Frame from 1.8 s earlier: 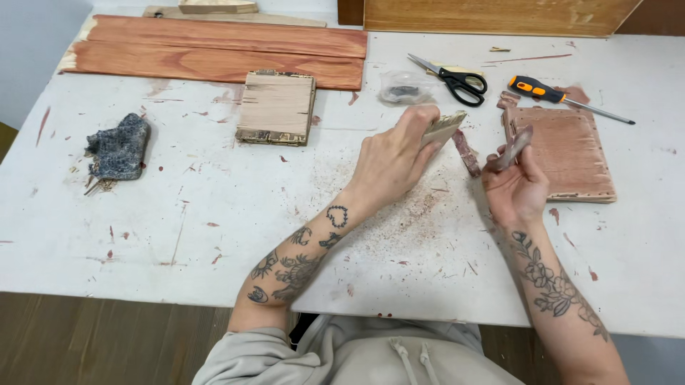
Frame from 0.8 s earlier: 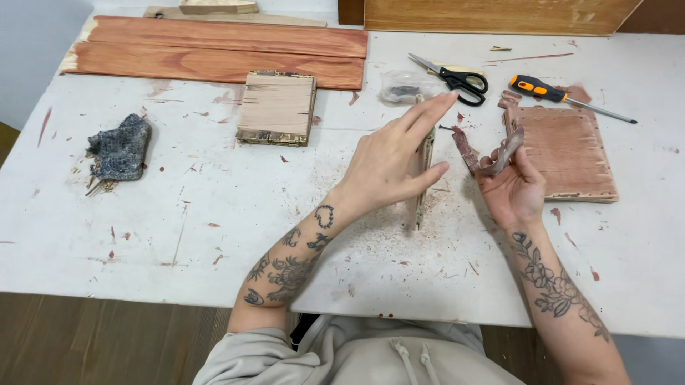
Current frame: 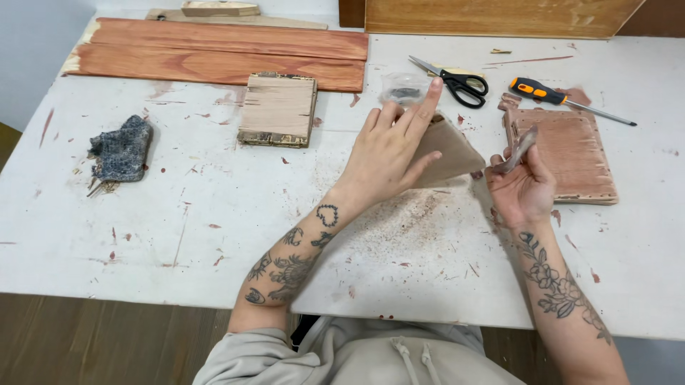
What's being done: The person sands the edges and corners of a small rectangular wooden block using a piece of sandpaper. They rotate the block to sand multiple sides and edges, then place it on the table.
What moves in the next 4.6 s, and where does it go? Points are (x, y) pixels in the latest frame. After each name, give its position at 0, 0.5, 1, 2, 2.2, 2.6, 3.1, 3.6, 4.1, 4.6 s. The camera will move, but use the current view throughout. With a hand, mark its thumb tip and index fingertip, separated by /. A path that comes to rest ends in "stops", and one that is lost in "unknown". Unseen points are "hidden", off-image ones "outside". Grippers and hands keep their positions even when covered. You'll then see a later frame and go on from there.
small rectangular wooden block: (441, 152) (431, 148) (406, 170) (404, 167) (405, 167) (405, 165) (406, 171) (399, 165) stops
worn reddish piece of sandpaper: (517, 152) (518, 149) (505, 141) (489, 161) (484, 163) (485, 152) (487, 151) (494, 156) (458, 148) (437, 147)
left hand: (439, 153)/(438, 86) (421, 138)/(428, 126) (392, 165)/(413, 149) (400, 157)/(409, 141) (401, 159)/(409, 142) (402, 156)/(406, 139) (407, 166)/(408, 147) (402, 164)/(399, 139) (405, 165)/(395, 145) (407, 162)/(398, 137)
right hand: (536, 148)/(519, 143) (539, 149)/(522, 141) (515, 155)/(518, 146) (510, 150)/(496, 156) (503, 153)/(494, 149) (510, 150)/(495, 139) (515, 149)/(500, 134) (495, 159)/(497, 152) (457, 144)/(439, 125) (454, 156)/(422, 131)

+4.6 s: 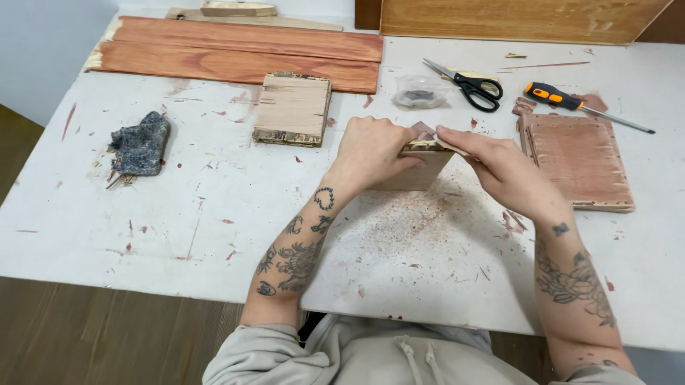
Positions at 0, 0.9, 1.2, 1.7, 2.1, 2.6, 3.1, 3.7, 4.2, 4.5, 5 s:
left hand: (420, 162)/(412, 136) (413, 169)/(403, 146) (414, 168)/(404, 144) (420, 166)/(418, 132) (420, 166)/(405, 138) (420, 167)/(399, 145) (419, 167)/(402, 144) (413, 168)/(405, 142) (420, 166)/(400, 147) (419, 165)/(408, 134) (416, 166)/(412, 133)
right hand: (469, 156)/(438, 130) (464, 157)/(431, 136) (472, 155)/(435, 135) (481, 159)/(442, 135) (480, 157)/(443, 130) (483, 160)/(440, 137) (479, 156)/(438, 137) (460, 149)/(429, 134) (467, 151)/(431, 135) (460, 151)/(426, 132) (469, 150)/(435, 130)

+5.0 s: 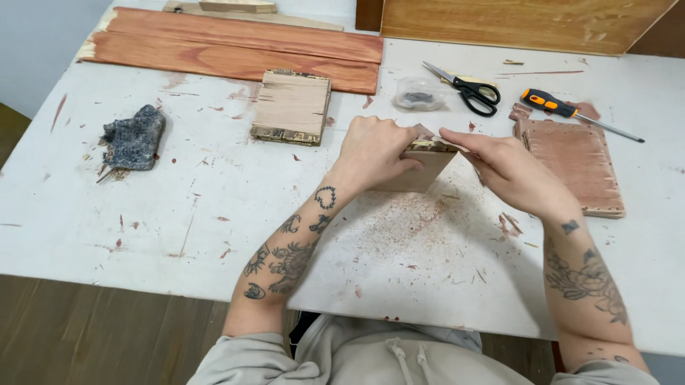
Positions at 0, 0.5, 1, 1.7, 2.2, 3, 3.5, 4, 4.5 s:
small rectangular wooden block: (411, 168) (403, 164) (403, 164) (403, 164) (408, 158) (414, 164) (433, 184) (408, 176) (406, 176)
worn reddish piece of sandpaper: (456, 145) (450, 145) (452, 149) (453, 147) (445, 149) (455, 160) (477, 170) (451, 168) (444, 167)
left hand: (418, 169)/(416, 136) (448, 221)/(421, 220) (508, 289)/(557, 310) (560, 315)/(594, 301) (393, 148)/(398, 132) (402, 161)/(401, 143) (392, 182)/(432, 145) (385, 179)/(396, 153) (390, 177)/(389, 156)
right hand: (472, 154)/(440, 133) (465, 151)/(438, 131) (471, 157)/(438, 129) (465, 152)/(436, 132) (457, 156)/(428, 136) (483, 169)/(439, 140) (507, 176)/(460, 151) (469, 171)/(440, 155) (466, 171)/(440, 154)

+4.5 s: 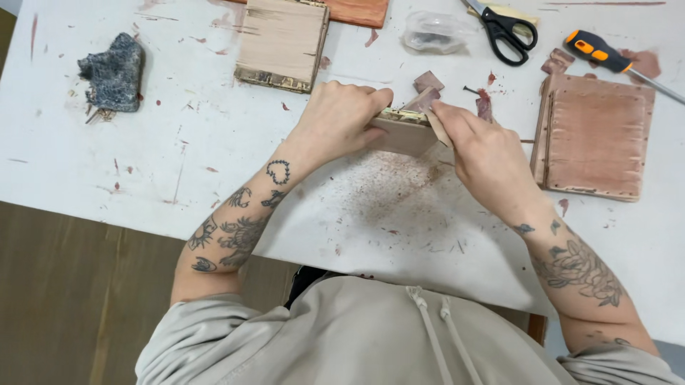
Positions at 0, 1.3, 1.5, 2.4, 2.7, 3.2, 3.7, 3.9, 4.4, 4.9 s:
small rectangular wooden block: (396, 133) (405, 131) (406, 135) (423, 152) stops
worn reddish piece of sandpaper: (438, 127) (442, 119) (463, 135) (463, 146) (462, 148) (467, 159) (467, 159) (464, 160) (463, 152) (469, 160)
left hand: (378, 132)/(378, 108) (397, 131)/(375, 106) (397, 138)/(372, 113) (417, 154)/(417, 108) (400, 153)/(410, 114) (394, 151)/(416, 110) (396, 153)/(399, 128) (394, 153)/(397, 128) (401, 155)/(396, 127) (402, 155)/(396, 128)
right hand: (461, 134)/(435, 111) (454, 131)/(425, 106) (483, 147)/(447, 120) (507, 167)/(455, 129) (511, 176)/(456, 132) (498, 180)/(461, 140) (525, 194)/(460, 144) (515, 189)/(460, 141) (506, 180)/(461, 132) (520, 199)/(470, 142)

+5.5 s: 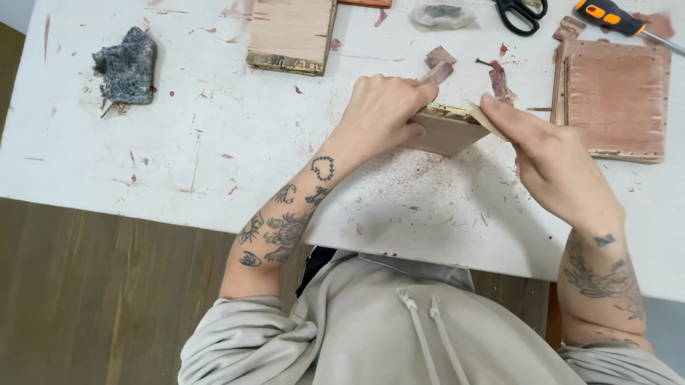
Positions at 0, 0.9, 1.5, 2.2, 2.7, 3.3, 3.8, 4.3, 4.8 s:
worn reddish piece of sandpaper: (487, 122) (487, 108) (484, 112) (480, 103) (477, 99) (479, 100) (473, 102) (489, 107) (496, 114)
left hand: (419, 129)/(413, 102) (433, 132)/(420, 103) (433, 133)/(420, 105) (430, 129)/(420, 104) stops
right hand: (538, 150)/(486, 100) (497, 119)/(480, 88) (501, 131)/(481, 100) (502, 124)/(482, 95) (496, 113)/(476, 92) (502, 115)/(481, 90) (493, 111)/(465, 96) (507, 122)/(483, 92) (543, 143)/(497, 101)

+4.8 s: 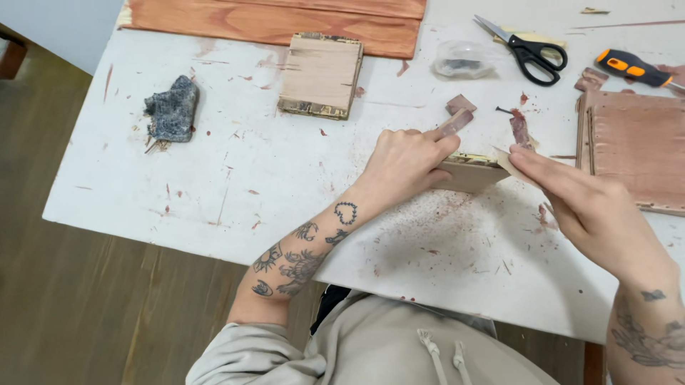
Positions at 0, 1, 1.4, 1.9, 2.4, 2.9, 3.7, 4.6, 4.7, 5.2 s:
worn reddish piece of sandpaper: (515, 169) (511, 179) (526, 185) (524, 183) (519, 182) (506, 177) (443, 173) (432, 180) (459, 155) (513, 153)
left hand: (448, 176)/(440, 151) (448, 180)/(438, 154) (447, 183)/(442, 154) (447, 180)/(439, 153) (446, 180)/(438, 154) (446, 182)/(438, 158) (441, 177)/(435, 184) (445, 188)/(429, 190) (453, 188)/(437, 184) (461, 189)/(446, 188)
right hand: (565, 200)/(515, 158) (557, 204)/(504, 155) (546, 202)/(510, 163) (552, 202)/(513, 158) (554, 206)/(509, 157) (536, 192)/(502, 154) (461, 189)/(441, 159) (437, 196)/(409, 176) (464, 181)/(440, 161) (525, 190)/(491, 154)

